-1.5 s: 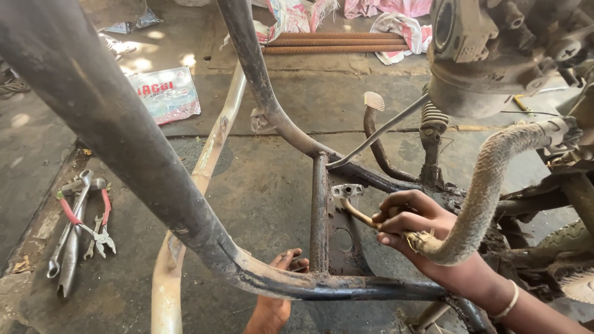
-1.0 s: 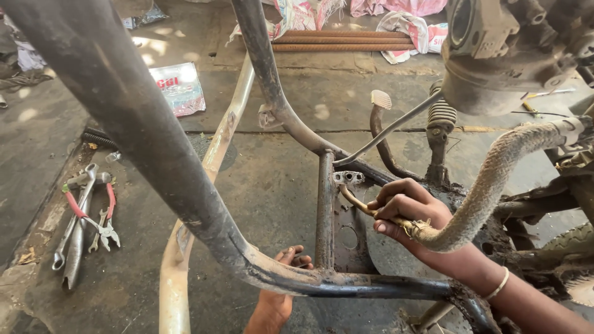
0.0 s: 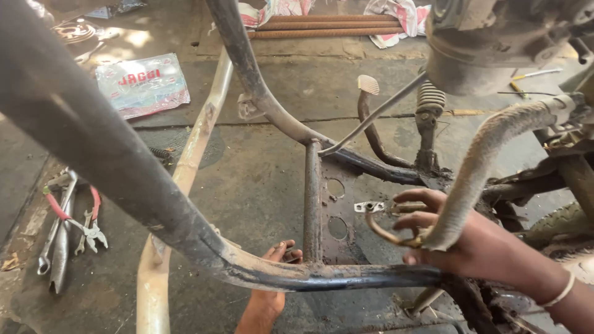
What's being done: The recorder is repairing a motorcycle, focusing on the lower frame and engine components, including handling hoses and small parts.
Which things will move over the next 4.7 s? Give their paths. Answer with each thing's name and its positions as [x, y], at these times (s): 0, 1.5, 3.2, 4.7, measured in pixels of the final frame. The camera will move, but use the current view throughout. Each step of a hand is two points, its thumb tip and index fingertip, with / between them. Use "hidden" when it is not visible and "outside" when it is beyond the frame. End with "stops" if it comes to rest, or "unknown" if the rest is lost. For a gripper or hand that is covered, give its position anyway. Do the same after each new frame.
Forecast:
braided hose with metal pipe end: [471, 176] [444, 171] [423, 166] [438, 127]
left hand: [281, 245]/[290, 244] [282, 246]/[293, 244] outside/[443, 321] [500, 134]/[488, 109]
right hand: [405, 257]/[402, 239] [400, 251]/[395, 232] [375, 251]/[373, 235] [387, 261]/[385, 223]

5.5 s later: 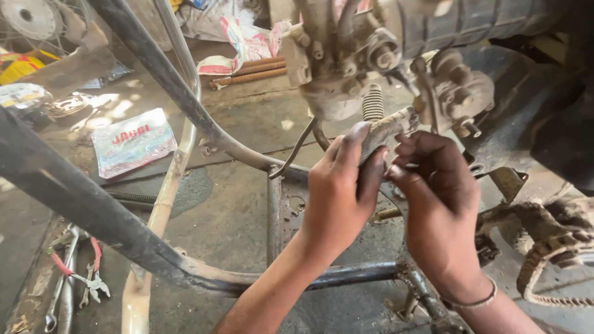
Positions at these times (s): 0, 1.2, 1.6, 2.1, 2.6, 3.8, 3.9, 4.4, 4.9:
braided hose with metal pipe end: [373, 141] [376, 145] [375, 142] [368, 150] [360, 176] [375, 177] [375, 178] [368, 182] [362, 183]
left hand: [380, 153]/[368, 123] [382, 163]/[362, 129] [381, 162]/[362, 129] [380, 153]/[374, 132] [376, 196]/[372, 216] [385, 200]/[386, 215] [385, 201]/[387, 206] [378, 202]/[369, 174] [375, 196]/[366, 173]
right hand: [400, 173]/[404, 148] [415, 172]/[423, 149] [418, 170]/[418, 149] [419, 165]/[401, 150] [404, 143]/[375, 110] [393, 141]/[372, 130] [393, 141]/[372, 132] [394, 142]/[370, 131] [388, 145]/[365, 133]

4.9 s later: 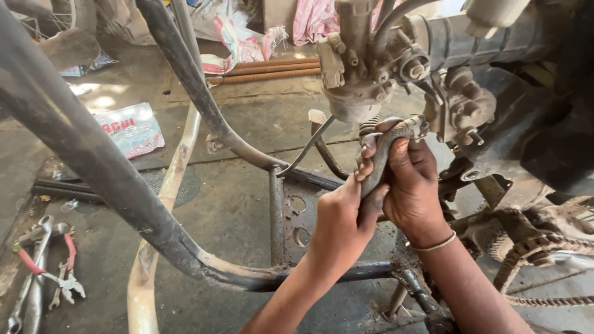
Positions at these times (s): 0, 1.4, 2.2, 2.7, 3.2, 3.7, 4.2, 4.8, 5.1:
braided hose with metal pipe end: [373, 174] [376, 164] [375, 171] [376, 169] [364, 164] [357, 162] [356, 169] [369, 172] [372, 175]
left hand: [384, 187]/[376, 166] [375, 182]/[356, 182] [375, 191]/[360, 187] [372, 193]/[361, 188] [369, 186]/[351, 180] [366, 182]/[344, 193] [367, 186]/[344, 194] [384, 190]/[363, 200] [390, 193]/[366, 206]
right hand: [402, 141]/[380, 129] [402, 126]/[380, 124] [398, 131]/[375, 131] [401, 136]/[378, 134] [408, 149]/[386, 141] [484, 333]/[485, 312] [484, 265]/[488, 240] [438, 211]/[462, 168] [432, 217]/[466, 168]

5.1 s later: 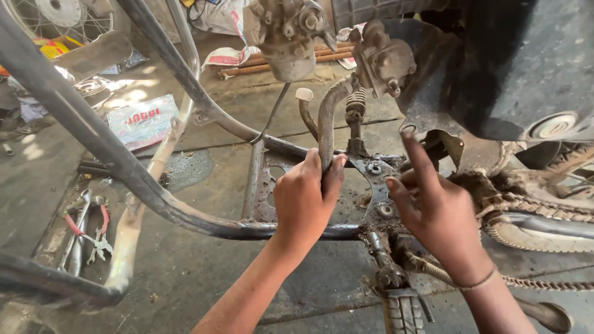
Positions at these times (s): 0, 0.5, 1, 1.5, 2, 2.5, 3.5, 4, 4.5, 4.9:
braided hose with metal pipe end: [326, 144] [323, 143] [318, 146] [315, 137] [314, 138] [315, 139] [311, 139] stops
left hand: [342, 159]/[323, 173] [338, 159]/[319, 174] [330, 158]/[311, 174] [323, 157]/[305, 170] [321, 159]/[299, 173] [321, 160]/[299, 174] [318, 160]/[297, 176] stops
right hand: [389, 184]/[412, 131] [399, 145]/[409, 131] [393, 133]/[395, 132] [416, 147]/[424, 155] [404, 162]/[403, 131] [383, 177]/[386, 124] [396, 129]/[408, 127] [403, 121]/[409, 122] [391, 147]/[394, 136] [395, 156]/[398, 131]

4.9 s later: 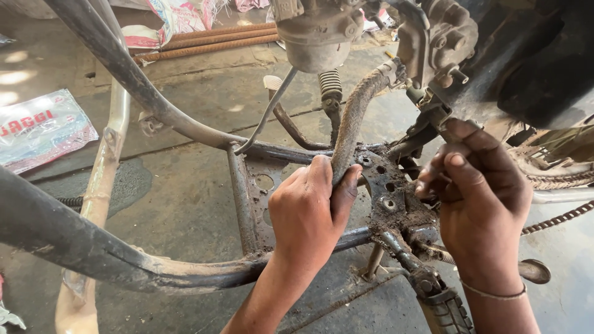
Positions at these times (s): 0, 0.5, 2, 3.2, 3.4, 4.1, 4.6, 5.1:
braided hose with metal pipe end: [345, 146] [345, 145] [346, 145] [363, 147] [355, 150] [360, 152] [357, 146] [355, 153]
left hand: [358, 167]/[331, 186] [359, 167]/[330, 186] [360, 168]/[332, 186] [371, 176]/[345, 194] [365, 183]/[340, 196] [370, 186]/[347, 199] [367, 184]/[346, 194] [364, 187]/[342, 197]
right hand: [454, 157]/[453, 128] [454, 144]/[462, 123] [424, 169]/[460, 130] [416, 161]/[418, 136] [437, 79]/[468, 41] [408, 24]/[436, 72] outside unknown

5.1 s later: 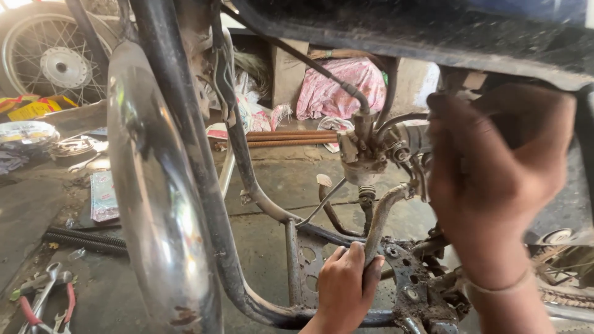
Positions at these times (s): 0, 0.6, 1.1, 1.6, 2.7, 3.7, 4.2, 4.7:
right hand: [449, 113]/[444, 100] [471, 110]/[445, 107] [475, 121]/[435, 109] [464, 132]/[455, 118] [471, 126]/[482, 116] [488, 121]/[459, 120] unknown

